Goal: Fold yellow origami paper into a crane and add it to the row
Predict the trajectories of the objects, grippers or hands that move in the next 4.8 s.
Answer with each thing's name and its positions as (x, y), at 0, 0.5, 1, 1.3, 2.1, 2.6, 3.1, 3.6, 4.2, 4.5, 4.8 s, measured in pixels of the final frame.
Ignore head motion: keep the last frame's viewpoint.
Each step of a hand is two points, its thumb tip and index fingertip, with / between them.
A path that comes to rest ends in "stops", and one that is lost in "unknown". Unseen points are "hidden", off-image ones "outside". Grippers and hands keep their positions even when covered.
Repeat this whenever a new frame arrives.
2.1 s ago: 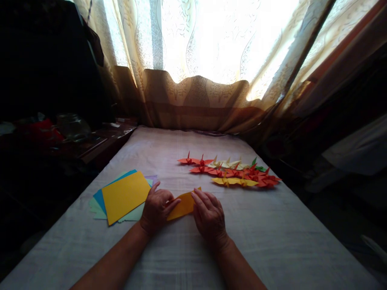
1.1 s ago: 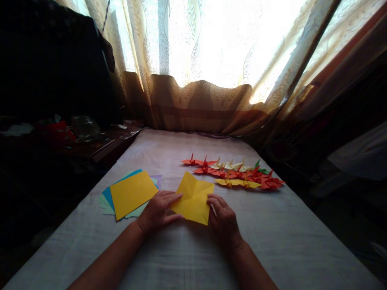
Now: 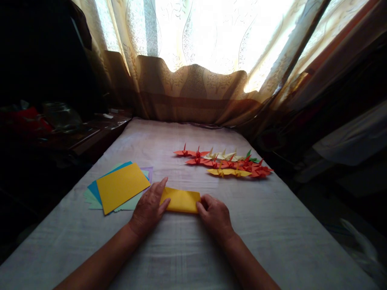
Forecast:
creased yellow origami paper: (181, 201) (180, 201) (182, 200) (181, 201) (181, 200) (181, 201) (181, 201) (180, 201) (181, 204) (181, 202) (180, 192)
left hand: (167, 197)/(170, 183) (187, 228)/(190, 207) (186, 227)/(190, 206) (186, 227)/(190, 206) (186, 226)/(189, 206) (185, 231)/(192, 213) (167, 231)/(176, 212) (153, 218)/(159, 209) (164, 197)/(161, 196) (163, 195)/(161, 196) (163, 199)/(164, 199)
right hand: (200, 201)/(200, 206) (199, 200)/(199, 196) (198, 200)/(199, 194) (200, 200)/(199, 195) (196, 208)/(196, 206) (201, 211)/(197, 206) (201, 211)/(197, 206) (201, 210)/(197, 206) (200, 210)/(199, 201) (201, 209)/(201, 195) (205, 204)/(208, 186)

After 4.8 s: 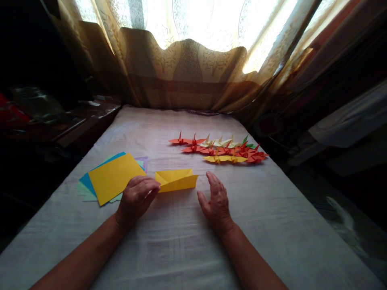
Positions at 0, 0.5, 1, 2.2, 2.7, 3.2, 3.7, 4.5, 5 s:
left hand: (158, 188)/(160, 188) (173, 208)/(177, 209) (176, 215)/(180, 197) (175, 215)/(178, 199) (166, 213)/(169, 200) (170, 217)/(169, 204) (164, 213)/(169, 203) (161, 199)/(162, 192) (164, 194)/(173, 189)
right hand: (201, 191)/(204, 174) (193, 198)/(184, 191) (196, 195)/(191, 193) (190, 198)/(187, 197) (188, 203)/(186, 193) (183, 203)/(179, 193) (181, 199)/(180, 195) (186, 196)/(182, 196) (190, 191)/(191, 196)

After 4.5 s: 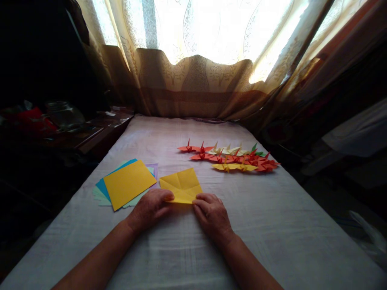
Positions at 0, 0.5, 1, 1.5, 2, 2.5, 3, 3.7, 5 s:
left hand: (172, 205)/(172, 199) (175, 201)/(184, 196) (189, 225)/(193, 204) (190, 228)/(193, 203) (189, 227)/(193, 202) (189, 228)/(193, 202) (189, 228)/(194, 203) (189, 227)/(194, 202) (169, 224)/(174, 202)
right hand: (196, 204)/(192, 204) (200, 199)/(201, 204) (205, 202)/(204, 205) (206, 203)/(206, 206) (206, 201)/(206, 204) (206, 200)/(207, 205) (206, 201)/(207, 205) (199, 201)/(203, 191) (209, 202)/(208, 195)

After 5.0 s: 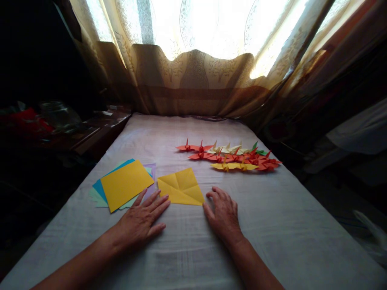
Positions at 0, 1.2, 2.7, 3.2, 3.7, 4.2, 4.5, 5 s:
creased yellow origami paper: (180, 188) (187, 185) stops
left hand: (166, 227)/(171, 204) (177, 198)/(177, 189) (172, 204)/(180, 197) (178, 213)/(182, 201) (171, 213)/(178, 206) (168, 204)/(171, 202) (179, 220)/(186, 200) (183, 230)/(188, 201)
right hand: (208, 203)/(206, 196) (206, 199)/(196, 190) (195, 186)/(194, 181) (194, 186)/(195, 178) (193, 187)/(191, 183) stops

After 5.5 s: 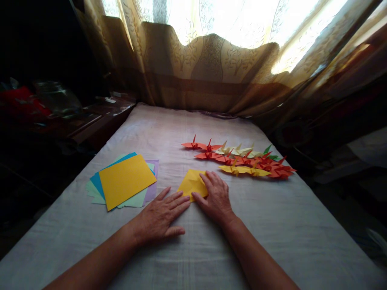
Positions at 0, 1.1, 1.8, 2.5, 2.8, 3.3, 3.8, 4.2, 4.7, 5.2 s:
creased yellow origami paper: (192, 185) (190, 189) (188, 190) (186, 188) (189, 189) (186, 190) (186, 193) (183, 201) (186, 201) (186, 197)
left hand: (186, 236)/(192, 205) (169, 241)/(179, 209) (170, 199)/(179, 194) (194, 212)/(189, 208) (178, 193)/(180, 177) (184, 217)/(192, 215) (191, 217)/(194, 204) (179, 202)/(181, 191) (177, 242)/(182, 209) (173, 212)/(171, 215)
right hand: (196, 192)/(199, 176) (188, 207)/(188, 186) (191, 205)/(190, 186) (203, 208)/(206, 190) (210, 204)/(206, 185) (208, 180)/(206, 166) (197, 220)/(194, 205) (202, 215)/(197, 206) (204, 213)/(200, 210) (208, 206)/(206, 208)

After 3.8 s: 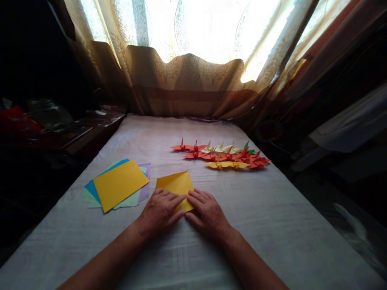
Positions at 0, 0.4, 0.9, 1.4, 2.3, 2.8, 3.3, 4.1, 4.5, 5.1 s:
creased yellow origami paper: (177, 189) (175, 197) (177, 197) (177, 193) (173, 193) (172, 194) (172, 194) (182, 186) stops
left hand: (182, 210)/(185, 198) (172, 198)/(173, 189) (171, 232)/(174, 204) (166, 207)/(164, 211) (187, 232)/(187, 206) (188, 233)/(187, 207) (189, 233)/(186, 208) (188, 219)/(190, 201) stops
right hand: (188, 212)/(184, 199) (192, 207)/(188, 200) (195, 205)/(190, 203) (198, 199)/(196, 201) (198, 198)/(199, 201) (199, 198)/(199, 202) (198, 198)/(199, 201) (205, 197)/(206, 201) stops

